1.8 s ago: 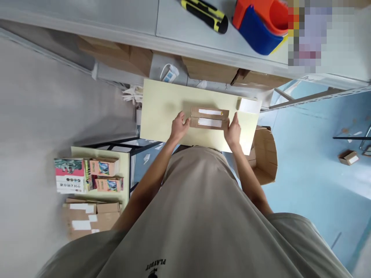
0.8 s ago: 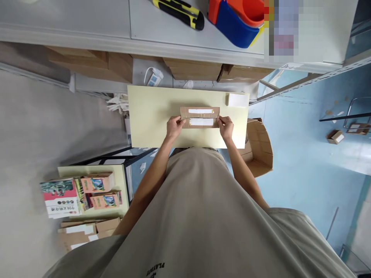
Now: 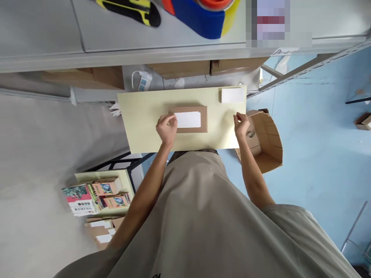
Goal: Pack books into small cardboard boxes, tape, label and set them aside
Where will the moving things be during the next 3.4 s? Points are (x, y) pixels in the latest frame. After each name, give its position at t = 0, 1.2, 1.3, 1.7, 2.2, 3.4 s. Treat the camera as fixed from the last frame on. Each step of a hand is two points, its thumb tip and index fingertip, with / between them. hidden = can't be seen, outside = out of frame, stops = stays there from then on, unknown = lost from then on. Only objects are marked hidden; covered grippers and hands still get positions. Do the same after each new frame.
white adhesive label: (232, 95) (236, 94) (237, 92) (242, 95) (247, 95) (198, 128)
left hand: (174, 118)/(177, 117) (227, 97)/(228, 99) (231, 97)/(233, 99) (237, 102)/(239, 96) (243, 105)/(242, 93) (182, 141)/(184, 140)
right hand: (235, 115)/(233, 114) (241, 94)/(239, 96) (237, 92)/(237, 94) (248, 90)/(246, 97) (254, 92)/(255, 99) (212, 116)/(224, 126)

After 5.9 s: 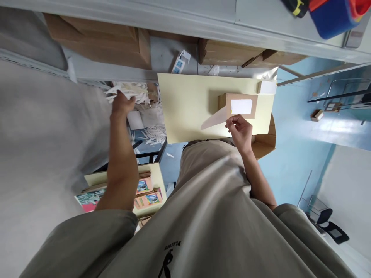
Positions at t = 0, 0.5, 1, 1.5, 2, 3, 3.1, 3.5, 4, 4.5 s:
white adhesive label: (216, 117) (227, 118) (228, 119) (238, 124) (246, 112) (234, 105) (234, 104) (236, 105) (236, 105) (258, 109)
right hand: (226, 118)/(227, 124) (222, 130)/(220, 132) (247, 122)/(244, 123) (253, 130)/(252, 132) (262, 110)/(256, 115) (243, 105)/(241, 107) (243, 105)/(241, 107) (241, 108)/(237, 100) (237, 112)/(239, 99) (236, 117)/(234, 106)

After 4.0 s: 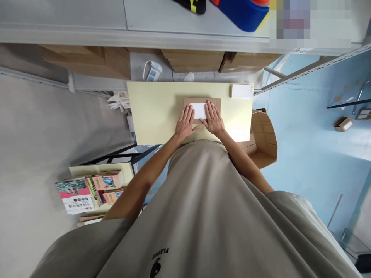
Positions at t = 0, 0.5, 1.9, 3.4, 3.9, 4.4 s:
small cardboard box: (202, 110) (202, 110) (216, 131) (252, 116) stops
white adhesive label: (199, 110) (253, 116) stops
large open cardboard carton: (261, 140) (261, 140) (261, 140) (251, 132) (250, 121) (250, 122)
left hand: (202, 124)/(196, 109) (201, 126)/(196, 110) (206, 131)/(200, 125) unknown
right hand: (199, 118)/(205, 105) (200, 123)/(199, 111) (231, 140)/(229, 132) (238, 153)/(235, 149) unknown

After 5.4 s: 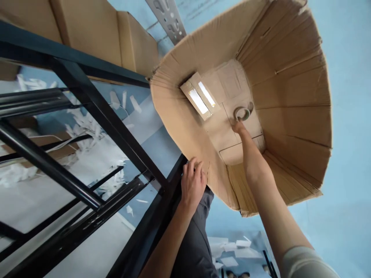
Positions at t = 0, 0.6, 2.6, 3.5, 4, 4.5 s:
large open cardboard carton: (241, 108) (251, 134) stops
roll of tape: (242, 114) (263, 250) hidden hidden hidden hidden
left hand: (200, 169)/(204, 162) outside/(236, 262) unknown
right hand: (228, 120)/(232, 118) (261, 268)/(252, 246) unknown

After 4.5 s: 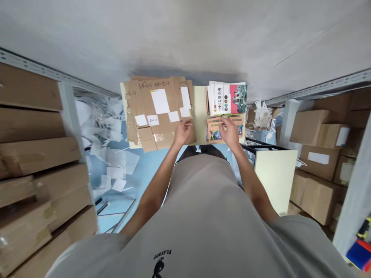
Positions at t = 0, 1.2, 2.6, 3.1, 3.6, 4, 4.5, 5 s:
pink and white book: (230, 99) (226, 97) (177, 100) (194, 97) (240, 135) (253, 164) (263, 175) (280, 186)
left hand: (191, 124)/(192, 120) (205, 112)/(202, 110) (169, 115)/(168, 109) (182, 113)/(182, 114) (219, 147)/(215, 140) (237, 174)/(233, 166) (250, 182)/(242, 173) (265, 184)/(260, 176)
right hand: (219, 122)/(217, 118) (239, 106)/(239, 105) unknown

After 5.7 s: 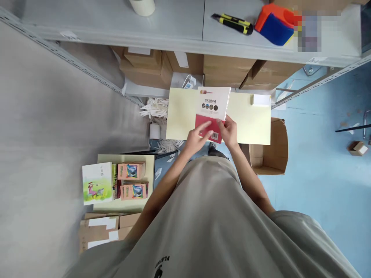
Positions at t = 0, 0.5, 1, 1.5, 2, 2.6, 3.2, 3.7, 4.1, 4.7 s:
pink and white book: (212, 114) (225, 93) (222, 90) (207, 96) (197, 90) (195, 88) (199, 95) (203, 94) (201, 90) (202, 103)
left hand: (214, 132)/(210, 124) (217, 99)/(212, 103) (226, 106)/(222, 104) (193, 99)/(194, 104) (198, 99)/(198, 104) (183, 91)/(185, 94) (184, 92)/(183, 94) (184, 94)/(181, 94) (183, 88)/(182, 101) (180, 94)/(182, 99)
right hand: (214, 118)/(212, 115) (238, 94)/(230, 97) (218, 98)/(214, 97) (219, 96)/(214, 96) (194, 95)/(199, 92) (205, 87)/(201, 91) (211, 99)/(212, 97) (219, 91)/(221, 82) (218, 89)/(221, 103) (223, 93)/(215, 100)

